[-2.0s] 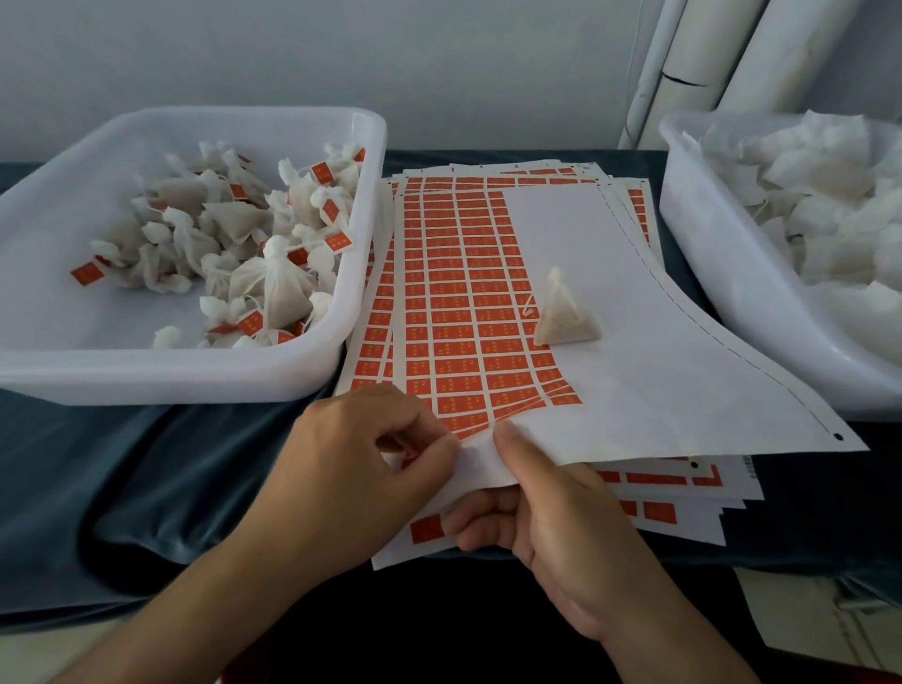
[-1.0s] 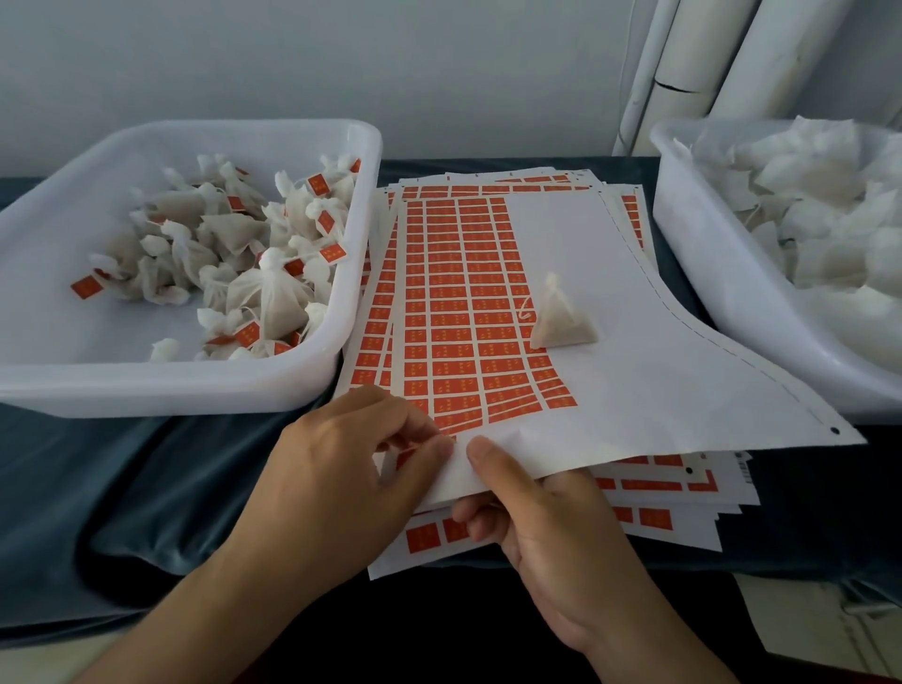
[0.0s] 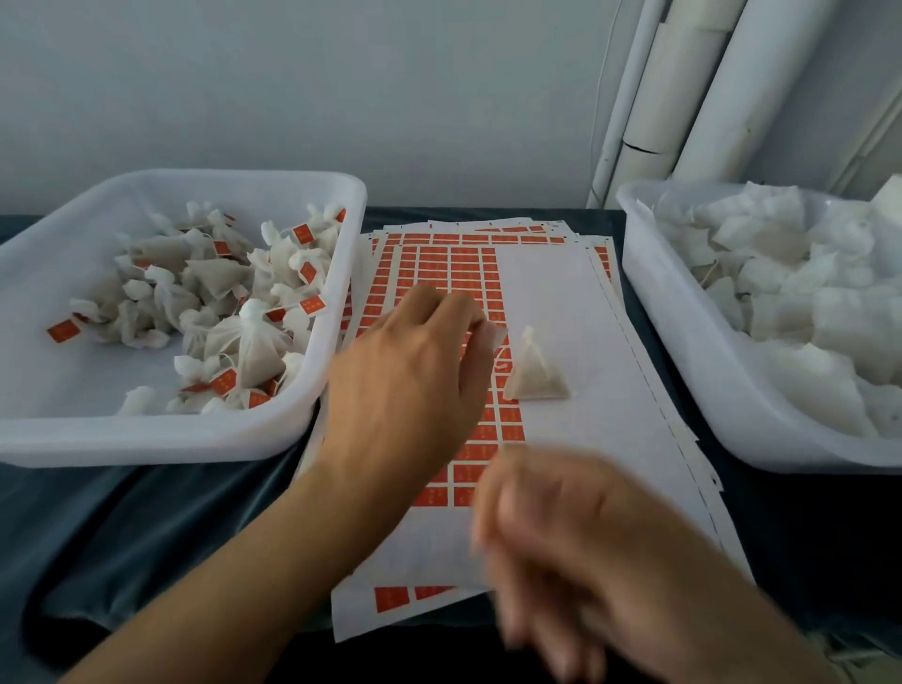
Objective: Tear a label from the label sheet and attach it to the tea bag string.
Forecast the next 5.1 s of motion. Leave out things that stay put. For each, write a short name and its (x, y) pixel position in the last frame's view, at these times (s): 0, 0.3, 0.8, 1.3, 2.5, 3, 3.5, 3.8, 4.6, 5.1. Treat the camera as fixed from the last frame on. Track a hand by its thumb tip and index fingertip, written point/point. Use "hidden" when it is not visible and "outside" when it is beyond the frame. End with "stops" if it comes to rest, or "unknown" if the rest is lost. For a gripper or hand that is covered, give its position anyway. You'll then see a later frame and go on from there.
white tea bag with string: (534, 372) (534, 372) (534, 372) (534, 372) (530, 368) (529, 373) (522, 379) (522, 379) (509, 376) (511, 376)
small orange label: (499, 338) (519, 292) (520, 295) (517, 296) (550, 259) (516, 301) (518, 305) (518, 309) (505, 301) (505, 303)
left hand: (495, 317)/(479, 326) (518, 278)/(500, 277) (516, 293)/(507, 283) (519, 294)/(507, 282) (521, 306)/(516, 298) (516, 316)/(526, 295) (529, 323)/(543, 283) (529, 315)/(545, 292) (515, 300)/(509, 259) (520, 300)/(508, 260)
right hand: (497, 436)/(480, 474) (538, 247)/(516, 269) (526, 273)/(515, 281) (536, 269)/(521, 282) (557, 263)/(562, 256) (530, 292)/(530, 272) (525, 303)/(532, 284) (528, 306)/(533, 287) (519, 295)/(519, 291) (521, 294)/(517, 289)

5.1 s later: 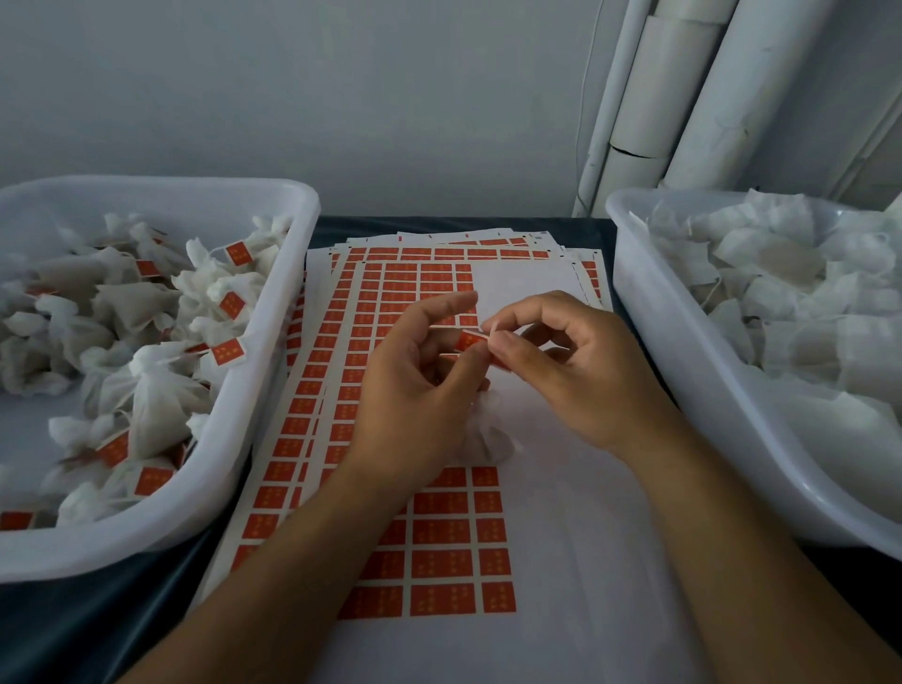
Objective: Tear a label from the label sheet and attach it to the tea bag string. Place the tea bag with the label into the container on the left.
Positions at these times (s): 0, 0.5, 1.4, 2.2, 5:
white tea bag with string: (482, 437) (495, 435) (461, 362) (456, 368) hidden
small orange label: (475, 341) (498, 332) (501, 313) (496, 346) hidden
left hand: (493, 338)/(478, 289) (510, 362)/(500, 341) (503, 323)/(492, 304) (496, 342)/(484, 341) (466, 350)/(455, 321)
right hand: (494, 330)/(490, 323) (510, 311)/(506, 308) (514, 292)/(528, 272) (492, 324)/(505, 289) (400, 219)/(417, 210)

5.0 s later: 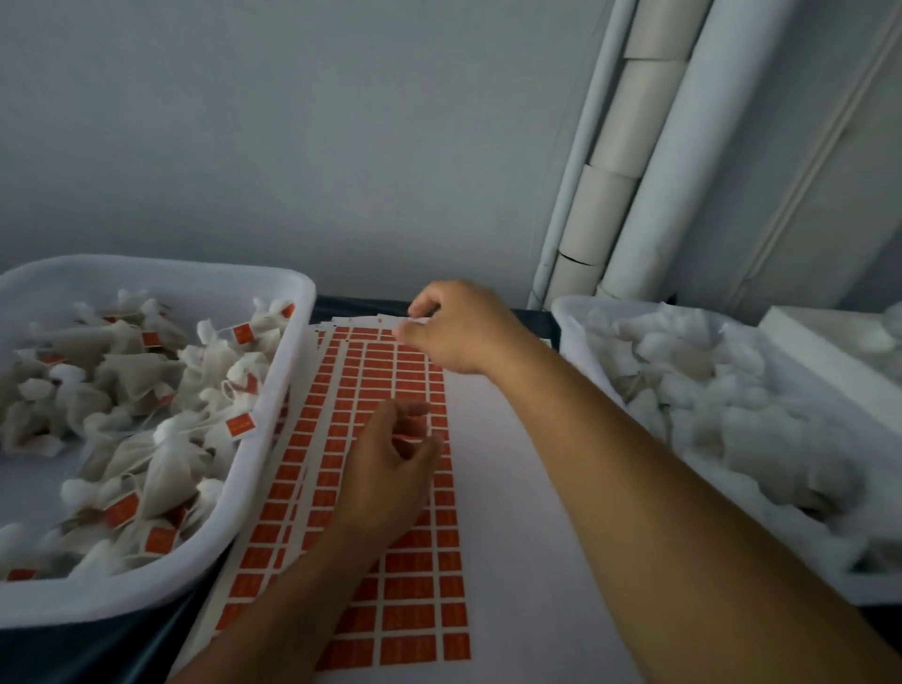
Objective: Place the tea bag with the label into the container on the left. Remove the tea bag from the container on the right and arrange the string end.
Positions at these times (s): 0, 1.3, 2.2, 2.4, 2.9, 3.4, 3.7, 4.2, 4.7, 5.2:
white tea bag with string: hidden hidden (421, 417) (423, 430) (410, 419) (430, 436) (441, 444) (448, 432) (369, 394) (395, 383)
left hand: (437, 427)/(430, 402) (446, 433)/(438, 414) (361, 374)/(422, 388) (414, 403)/(431, 416) (386, 387)/(406, 400) (416, 394)/(433, 412) (478, 462)/(443, 461) (424, 406)/(460, 453) (390, 388)/(410, 397) (422, 397)/(421, 403)
right hand: (392, 322)/(404, 312) (625, 374)/(644, 383) (436, 328)/(424, 393) (446, 355)/(417, 374) (431, 405)/(440, 433) (475, 372)/(469, 411) (509, 356)/(511, 392) (476, 364)/(459, 393) (408, 425)/(404, 471) (463, 380)/(458, 408)

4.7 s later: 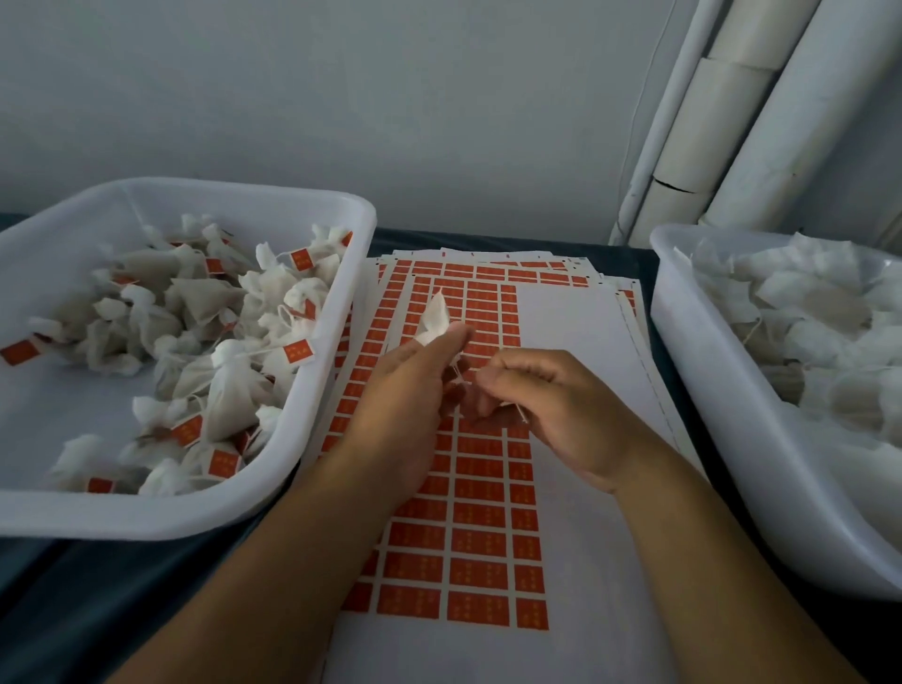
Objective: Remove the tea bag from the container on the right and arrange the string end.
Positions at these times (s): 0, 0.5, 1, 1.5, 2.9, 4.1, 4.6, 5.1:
white tea bag with string: (434, 324) (464, 313) (494, 380) (515, 397) (506, 358) (509, 394) (506, 396) (501, 404)
left hand: (458, 320)/(480, 332) (496, 330)/(492, 339) (516, 378)/(499, 411) (483, 352)/(515, 409) (512, 352)/(535, 383) (504, 349)/(493, 327) (505, 359)/(490, 349) (460, 360)/(475, 378)
right hand: (480, 362)/(473, 413) (545, 313)/(539, 345) (515, 334)/(497, 373) (518, 327)/(504, 336) (504, 347)/(498, 347) (509, 345)/(482, 355) (508, 347)/(496, 376) (488, 362)/(489, 365)

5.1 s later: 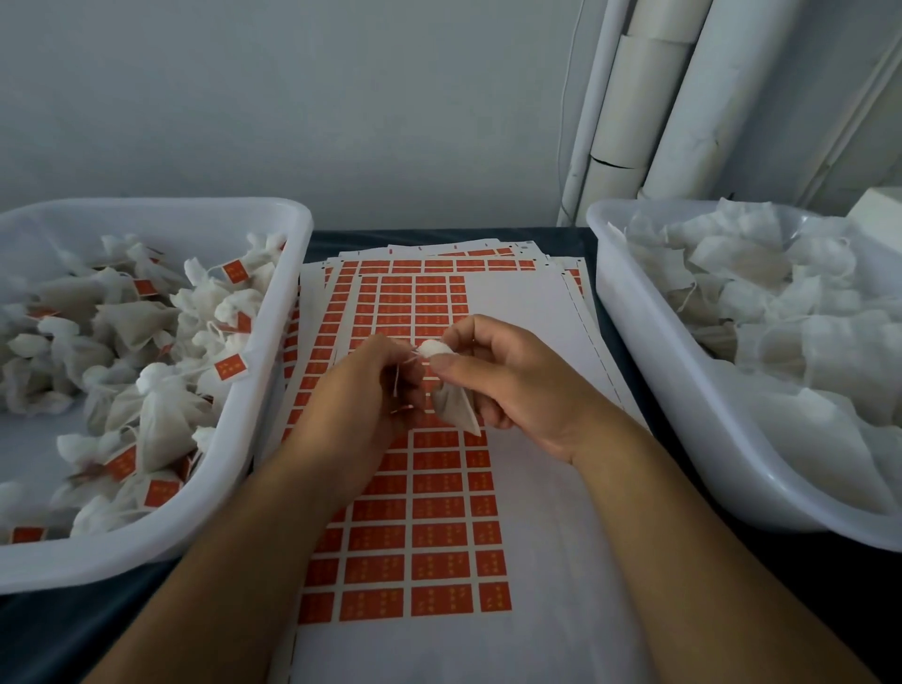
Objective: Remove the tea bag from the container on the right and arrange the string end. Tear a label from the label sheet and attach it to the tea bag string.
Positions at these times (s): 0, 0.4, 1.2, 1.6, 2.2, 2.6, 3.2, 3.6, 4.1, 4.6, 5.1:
white tea bag with string: (451, 395) (459, 389) (461, 396) (477, 394) (471, 415) stops
left hand: (405, 356)/(422, 372) (391, 344)/(391, 351) (369, 310)/(402, 349) (433, 375)/(409, 332) (489, 662)/(502, 586) outside/(526, 642) outside/(537, 640) outside/(534, 657) outside/(528, 620) outside/(537, 658) (449, 649)/(458, 641)
right hand: (430, 354)/(433, 358) (424, 356)/(428, 341) (420, 371)/(438, 349) (444, 407)/(453, 345) (518, 518)/(525, 455) (532, 519)/(531, 478) (538, 524)/(529, 487) (529, 533)/(518, 506) (650, 507)/(652, 479) (689, 504)/(682, 518) outside/(687, 642)

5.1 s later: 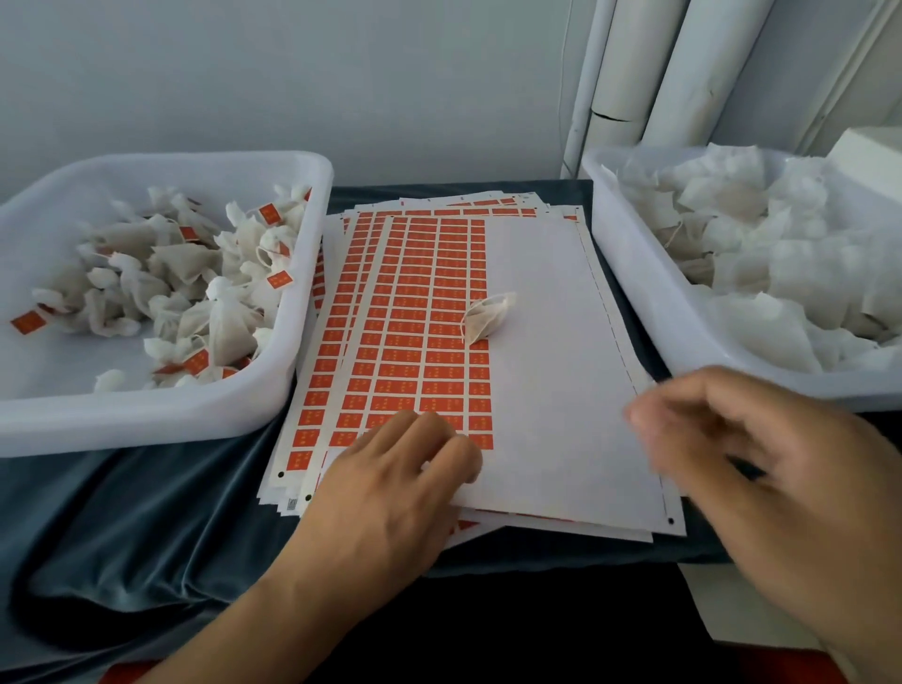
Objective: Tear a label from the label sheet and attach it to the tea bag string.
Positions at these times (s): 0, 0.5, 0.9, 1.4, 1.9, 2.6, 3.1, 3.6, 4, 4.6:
white tea bag with string: (486, 317) (486, 317) (486, 317) (486, 317) (486, 317) (486, 317) (486, 317) (486, 317) (486, 317) (473, 299)
small orange label: hidden hidden (459, 406) (473, 409) (454, 424) (441, 408) (456, 344) (476, 262) (499, 263) (509, 252)
left hand: (462, 487)/(469, 467) (448, 435)/(438, 442) (509, 419)/(488, 359) (488, 411)/(477, 417) (498, 424)/(487, 411) (438, 370)/(442, 390) (447, 319)/(446, 318) (476, 264)/(468, 263) (479, 299)/(473, 281) (464, 284)/(464, 289)
right hand: (651, 421)/(627, 424) (498, 410)/(479, 368) (506, 407)/(511, 380) (520, 407)/(522, 369) (519, 410)/(516, 374) (512, 429)/(492, 447) (484, 294)/(468, 313) (482, 230)/(471, 257) (528, 219)/(513, 253) (542, 218)/(524, 246)

